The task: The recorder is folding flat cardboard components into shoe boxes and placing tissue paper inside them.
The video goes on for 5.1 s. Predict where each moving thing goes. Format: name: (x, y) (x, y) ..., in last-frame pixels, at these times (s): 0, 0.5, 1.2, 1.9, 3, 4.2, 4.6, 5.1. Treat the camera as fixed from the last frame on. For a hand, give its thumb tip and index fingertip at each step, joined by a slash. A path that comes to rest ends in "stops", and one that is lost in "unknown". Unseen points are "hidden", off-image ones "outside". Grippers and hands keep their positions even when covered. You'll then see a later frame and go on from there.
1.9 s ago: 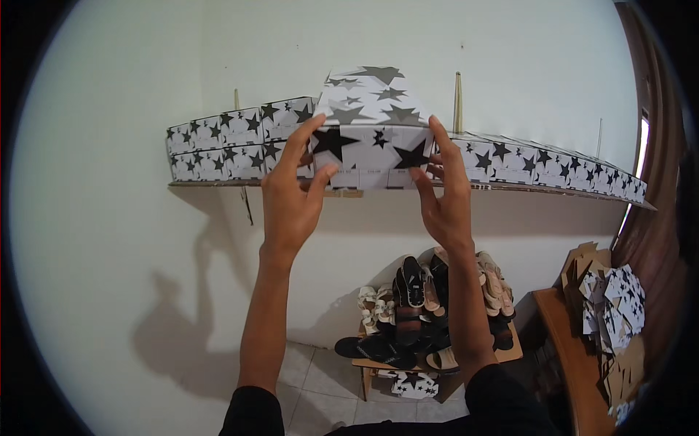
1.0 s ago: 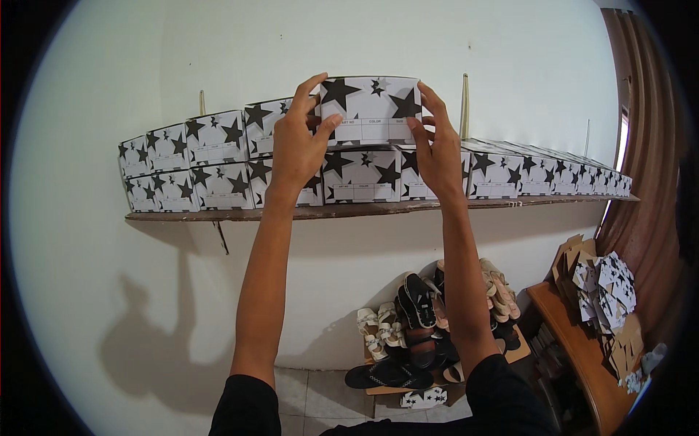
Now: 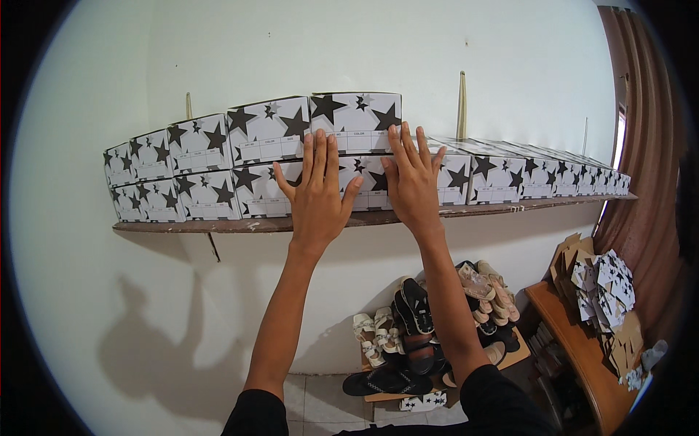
foldable white shoe box with black stars: (615, 277) (615, 277) (615, 277) (615, 277) (615, 277) (626, 267) (642, 266) (652, 306)
left hand: (359, 178)/(329, 141) (369, 300)/(355, 260) (489, 387)/(488, 374) (589, 357)/(587, 348) (594, 293)/(592, 291) (615, 269)/(613, 266) (627, 293)/(629, 266) (643, 297)/(644, 295)
right hand: (385, 161)/(392, 130) (421, 263)/(437, 219) (536, 399)/(547, 388) (606, 376)/(613, 368) (615, 311)/(617, 308) (626, 291)/(629, 285) (652, 279)/(654, 276) unknown

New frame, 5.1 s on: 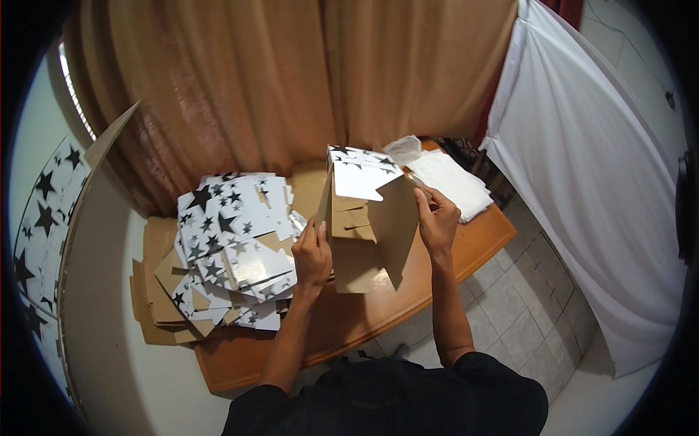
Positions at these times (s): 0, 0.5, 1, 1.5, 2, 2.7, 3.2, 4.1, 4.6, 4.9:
foldable white shoe box with black stars: (369, 218) (468, 253) (476, 240) (451, 232) (445, 237) stops
left hand: (322, 226)/(317, 215) (449, 214)/(443, 210) (451, 216)/(442, 209) (429, 219)/(419, 206) (433, 228)/(420, 216) (449, 243)/(439, 226) (450, 255)/(439, 233) (435, 256)/(426, 219) (459, 274)/(450, 265) (459, 279)/(458, 272)
right hand: (417, 191)/(420, 186) (489, 260)/(488, 254) (503, 241)/(499, 238) (469, 226)/(467, 220) (461, 233)/(458, 218) (453, 233)/(453, 217) (447, 240)/(448, 221) (444, 240)/(444, 222) stops

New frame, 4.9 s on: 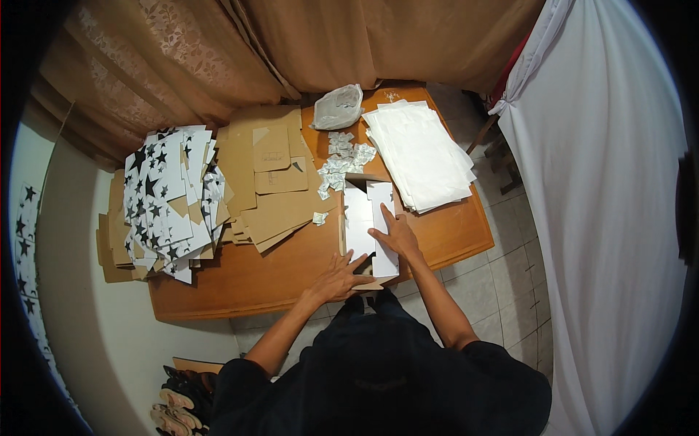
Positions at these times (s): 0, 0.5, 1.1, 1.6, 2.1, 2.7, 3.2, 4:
left hand: (364, 292)/(372, 282) (362, 267)/(363, 258) (354, 260)/(366, 252) (358, 258)/(368, 250) (359, 217)/(365, 204) (359, 204)/(367, 200) (359, 214)/(364, 208) (369, 217)/(359, 195)
right hand: (369, 233)/(384, 205) (369, 232)/(382, 206) (371, 234)/(382, 206) (371, 235)/(383, 205) (368, 237)/(382, 208) (369, 228)/(379, 212) (370, 227)/(380, 213) (381, 224)/(394, 205)

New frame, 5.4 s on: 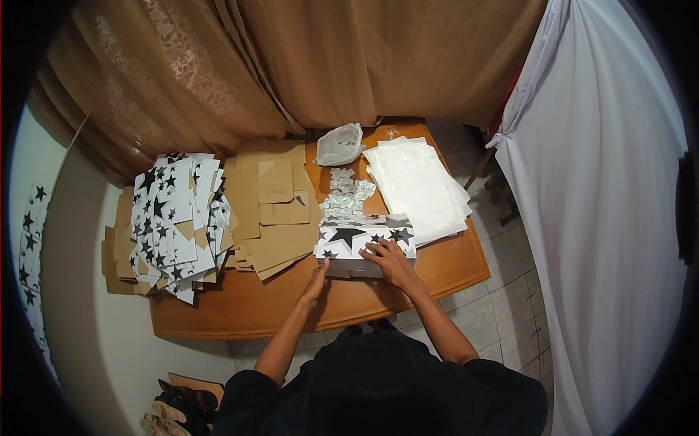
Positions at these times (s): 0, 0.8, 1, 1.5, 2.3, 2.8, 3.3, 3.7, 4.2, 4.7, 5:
foldable white shoe box with black stars: (366, 246) (366, 234) (360, 243) (360, 268) (367, 265) (370, 263) (353, 275) (334, 291) (330, 289) (325, 278) (328, 278)
left hand: (325, 259)/(329, 264) (320, 252)/(307, 241) (320, 268)/(306, 253) (336, 301)/(316, 286) (330, 280)/(343, 290) (329, 245)/(324, 242) (319, 295)/(312, 297) (305, 316)/(302, 319) (290, 312)/(291, 293) (277, 270)/(277, 275) (282, 270)/(282, 275)
right hand: (387, 261)/(362, 251) (417, 234)/(424, 241) (404, 242)/(415, 236) (396, 263)/(404, 248) (384, 258)/(407, 237) (400, 271)/(423, 258) (386, 260)/(399, 245) (362, 271)/(372, 255) (379, 269)/(361, 256) (353, 239)/(357, 239) (348, 239)/(356, 240)

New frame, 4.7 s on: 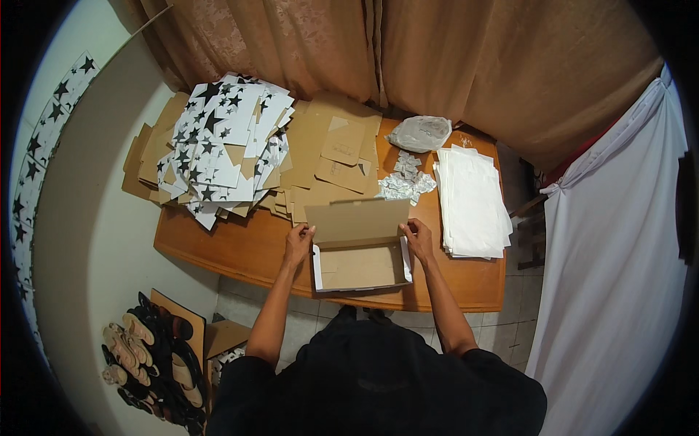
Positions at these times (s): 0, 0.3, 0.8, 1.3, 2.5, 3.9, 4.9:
foldable white shoe box with black stars: (359, 253) (357, 251) (358, 247) (348, 230) (336, 196) stops
white tissue paper sheet: (473, 202) (473, 202) (473, 202) (473, 202) (473, 202) (476, 209) (391, 250)
left hand: (315, 228)/(311, 232) (316, 228)/(312, 233) (314, 263)/(315, 261) (308, 257)/(304, 241) (445, 231)/(443, 225) (449, 213)/(440, 206) (363, 233)/(366, 230)
right hand: (401, 225)/(403, 226) (394, 223)/(399, 227) (404, 256)/(407, 252) (396, 243)/(397, 235) (483, 241)/(488, 236) (493, 213)/(497, 202) (448, 256)/(451, 227)

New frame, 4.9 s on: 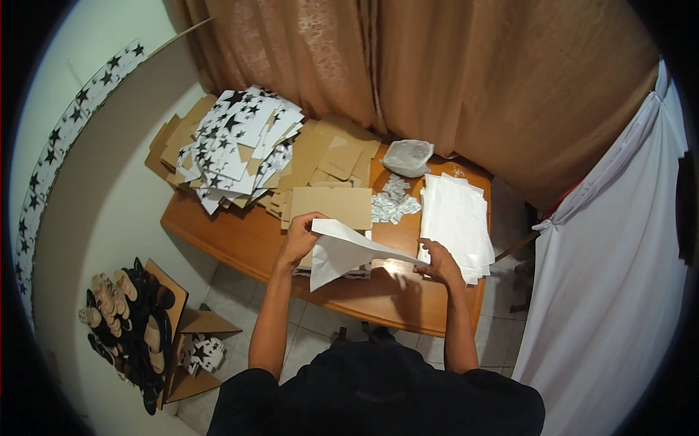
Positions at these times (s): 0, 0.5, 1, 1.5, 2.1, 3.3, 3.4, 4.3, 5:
white tissue paper sheet: (355, 251) (318, 255) (328, 245) (332, 249) (334, 248) (334, 269) (334, 269) (344, 268) (337, 261)
left hand: (329, 228)/(332, 226) (271, 241)/(273, 238) (285, 231)/(285, 232) (292, 233)/(288, 235) (320, 267)/(321, 246) (308, 274)/(325, 254) (309, 274)/(326, 254) (325, 282)/(341, 273) (331, 259)/(329, 258)
right hand: (415, 270)/(421, 243) (384, 248)/(384, 246) (379, 232)/(385, 233) (381, 237)/(386, 235) (340, 269)/(348, 246) (351, 273)/(353, 255) (349, 273)/(353, 255) (351, 295)/(352, 293) (359, 254)/(360, 246)

